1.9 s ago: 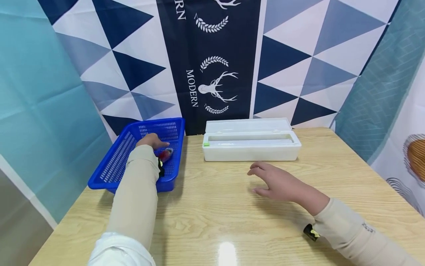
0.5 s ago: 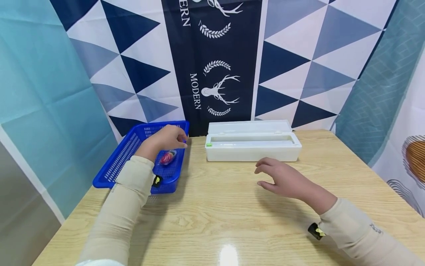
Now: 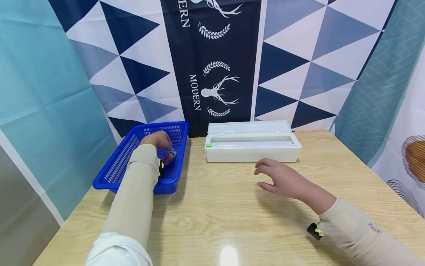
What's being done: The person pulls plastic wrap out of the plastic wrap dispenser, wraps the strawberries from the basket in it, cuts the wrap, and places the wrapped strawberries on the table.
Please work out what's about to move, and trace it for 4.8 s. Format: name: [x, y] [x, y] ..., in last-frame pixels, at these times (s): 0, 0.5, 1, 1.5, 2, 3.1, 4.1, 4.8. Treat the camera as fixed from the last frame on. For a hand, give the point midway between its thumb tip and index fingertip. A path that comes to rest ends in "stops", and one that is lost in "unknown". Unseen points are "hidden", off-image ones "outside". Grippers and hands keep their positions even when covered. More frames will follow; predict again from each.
plastic-wrapped red strawberry: [168, 157] [168, 153] [178, 145] [197, 163] [199, 164] stops
left hand: [179, 149] [179, 152] [195, 143] [207, 163] [206, 165] [224, 143] [225, 138] [220, 138]
right hand: [264, 179] [264, 180] [261, 181] [262, 183] [265, 182] [284, 150] [288, 137] [290, 136]

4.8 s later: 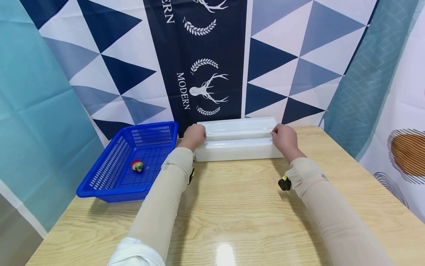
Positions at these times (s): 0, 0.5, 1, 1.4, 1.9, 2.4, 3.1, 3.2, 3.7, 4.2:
clear plastic wrap sheet: [238, 142] [235, 139] [238, 137] [238, 135] [237, 131] [234, 126] [231, 121] [231, 120] [229, 116] [229, 113]
left hand: [210, 137] [206, 135] [210, 129] [209, 126] [207, 121] [203, 115] [199, 108] [198, 107] [196, 100] [194, 93]
right hand: [281, 133] [277, 129] [281, 124] [282, 121] [282, 116] [278, 109] [276, 101] [276, 99] [276, 92] [276, 86]

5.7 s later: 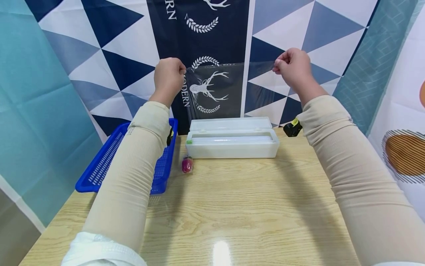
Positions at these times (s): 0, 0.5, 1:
left hand: [190, 69] [189, 62] [192, 56]
right hand: [282, 61] [286, 53] [294, 49]

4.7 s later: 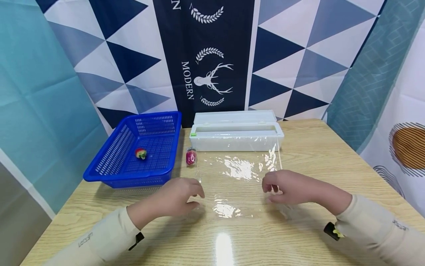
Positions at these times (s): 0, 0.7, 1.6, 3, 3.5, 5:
red strawberry with green leaves: [141, 154] [141, 154] [141, 154] [141, 154] hidden [155, 137]
left hand: [207, 202] [195, 166] [175, 147] [154, 136] [151, 147] [173, 137]
right hand: [275, 196] [262, 177] [260, 181] [259, 177] [258, 177] [260, 180]

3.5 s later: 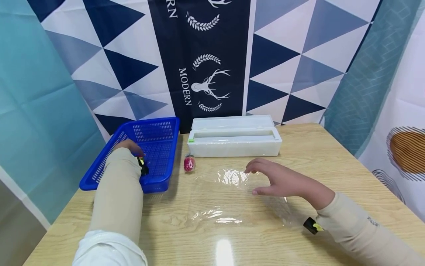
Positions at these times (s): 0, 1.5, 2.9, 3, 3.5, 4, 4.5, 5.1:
red strawberry with green leaves: hidden [152, 143] [211, 169] [217, 174] [238, 196] stops
left hand: [149, 153] [170, 142] [221, 174] [226, 178] [247, 198] [247, 198] [237, 196] [198, 228]
right hand: [255, 182] [257, 185] [260, 187] [261, 187] [262, 188] [261, 191] [270, 201] [294, 230]

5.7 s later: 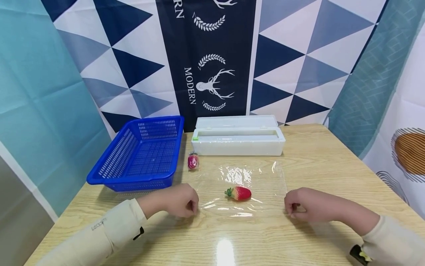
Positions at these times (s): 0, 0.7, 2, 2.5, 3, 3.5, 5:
red strawberry with green leaves: [239, 194] [239, 194] [239, 194] [239, 194] [241, 194] [240, 190] [238, 178]
clear plastic wrap sheet: [239, 181] [241, 177] [240, 177] [240, 177] [241, 174] [240, 170] [238, 163]
left hand: [198, 213] [203, 194] [202, 191] [204, 190] [241, 197] [242, 191] [240, 180]
right hand: [298, 216] [297, 191] [291, 192] [292, 187] [255, 198] [252, 193] [251, 180]

